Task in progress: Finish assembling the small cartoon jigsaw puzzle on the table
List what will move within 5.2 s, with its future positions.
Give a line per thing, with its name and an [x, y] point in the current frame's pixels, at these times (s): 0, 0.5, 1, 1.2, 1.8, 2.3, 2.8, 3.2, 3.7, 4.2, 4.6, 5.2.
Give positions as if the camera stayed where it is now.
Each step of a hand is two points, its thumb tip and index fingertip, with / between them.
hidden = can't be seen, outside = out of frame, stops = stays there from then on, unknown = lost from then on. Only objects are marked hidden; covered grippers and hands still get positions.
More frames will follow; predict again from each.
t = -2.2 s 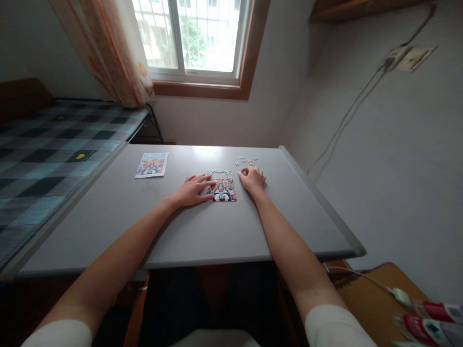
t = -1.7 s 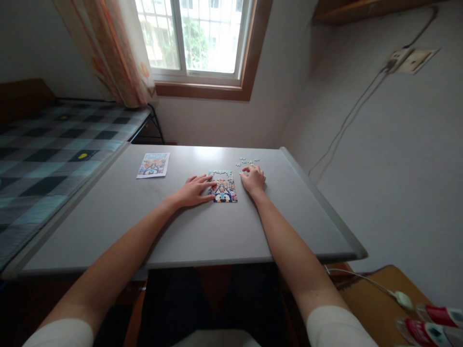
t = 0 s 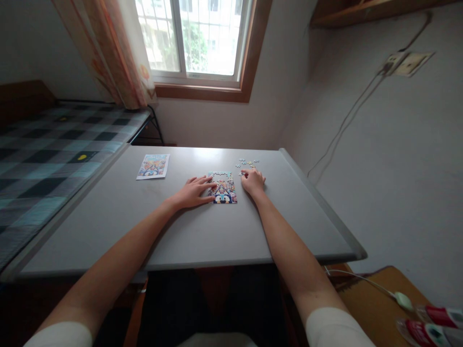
small jigsaw piece: [239, 173] [241, 174] [238, 176] [238, 176] [239, 176] [230, 171] [221, 180] [221, 181] [220, 182] hidden hidden hidden
right hand: [245, 176]/[241, 172] [242, 176]/[241, 174] [240, 176]/[242, 176] [240, 176]/[241, 175] [240, 177]/[243, 175] [231, 172]/[229, 170] [222, 180]/[220, 179] [222, 179]/[221, 178] [221, 182]/[220, 182] [226, 180]/[222, 181] [224, 182]/[221, 185] [235, 175]/[230, 174]

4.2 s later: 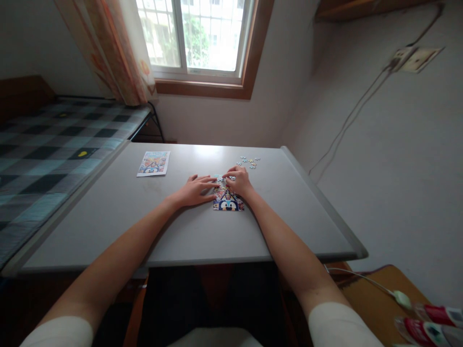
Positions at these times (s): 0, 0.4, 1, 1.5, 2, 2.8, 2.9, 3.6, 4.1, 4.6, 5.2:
right hand: [227, 178]/[222, 178] [224, 179]/[222, 183] [236, 173]/[230, 172] [235, 174]/[230, 174] [235, 174]/[230, 174] [239, 175]/[236, 173] stops

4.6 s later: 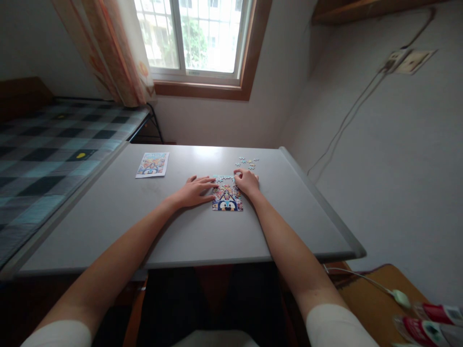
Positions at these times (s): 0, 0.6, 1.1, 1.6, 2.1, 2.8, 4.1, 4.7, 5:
small pale blue jigsaw piece: [237, 165] [237, 165] [237, 165] [237, 165] [237, 167] [239, 170] [244, 174] [226, 176] [225, 177]
right hand: [237, 176]/[233, 174] [237, 176]/[233, 174] [237, 176]/[234, 174] [237, 171]/[242, 159] [237, 175]/[240, 160] [244, 176]/[241, 161] [244, 176]/[245, 173] [227, 177]/[226, 178] [226, 178]/[224, 179]

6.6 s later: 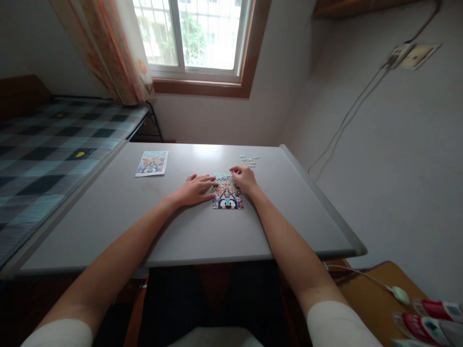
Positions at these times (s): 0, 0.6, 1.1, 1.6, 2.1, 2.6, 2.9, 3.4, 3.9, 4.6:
right hand: [233, 173]/[229, 172] [229, 173]/[225, 171] [226, 174]/[226, 175] [227, 177]/[225, 177] stops

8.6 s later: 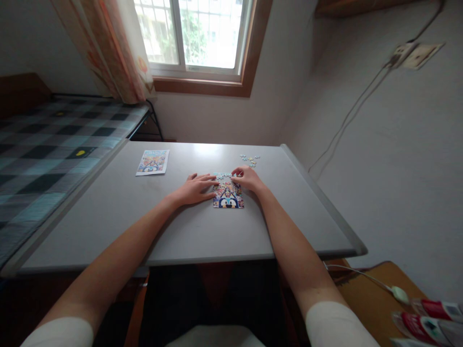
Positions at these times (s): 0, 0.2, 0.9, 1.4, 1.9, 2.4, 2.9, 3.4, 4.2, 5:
right hand: [232, 179]/[232, 176] [232, 179]/[232, 177] [233, 176]/[232, 173] [233, 175]/[229, 171] [232, 174]/[232, 174] [232, 175]/[230, 175] [231, 178]/[232, 177] [236, 175]/[233, 176] [232, 176]/[230, 177] [243, 156]/[248, 155]

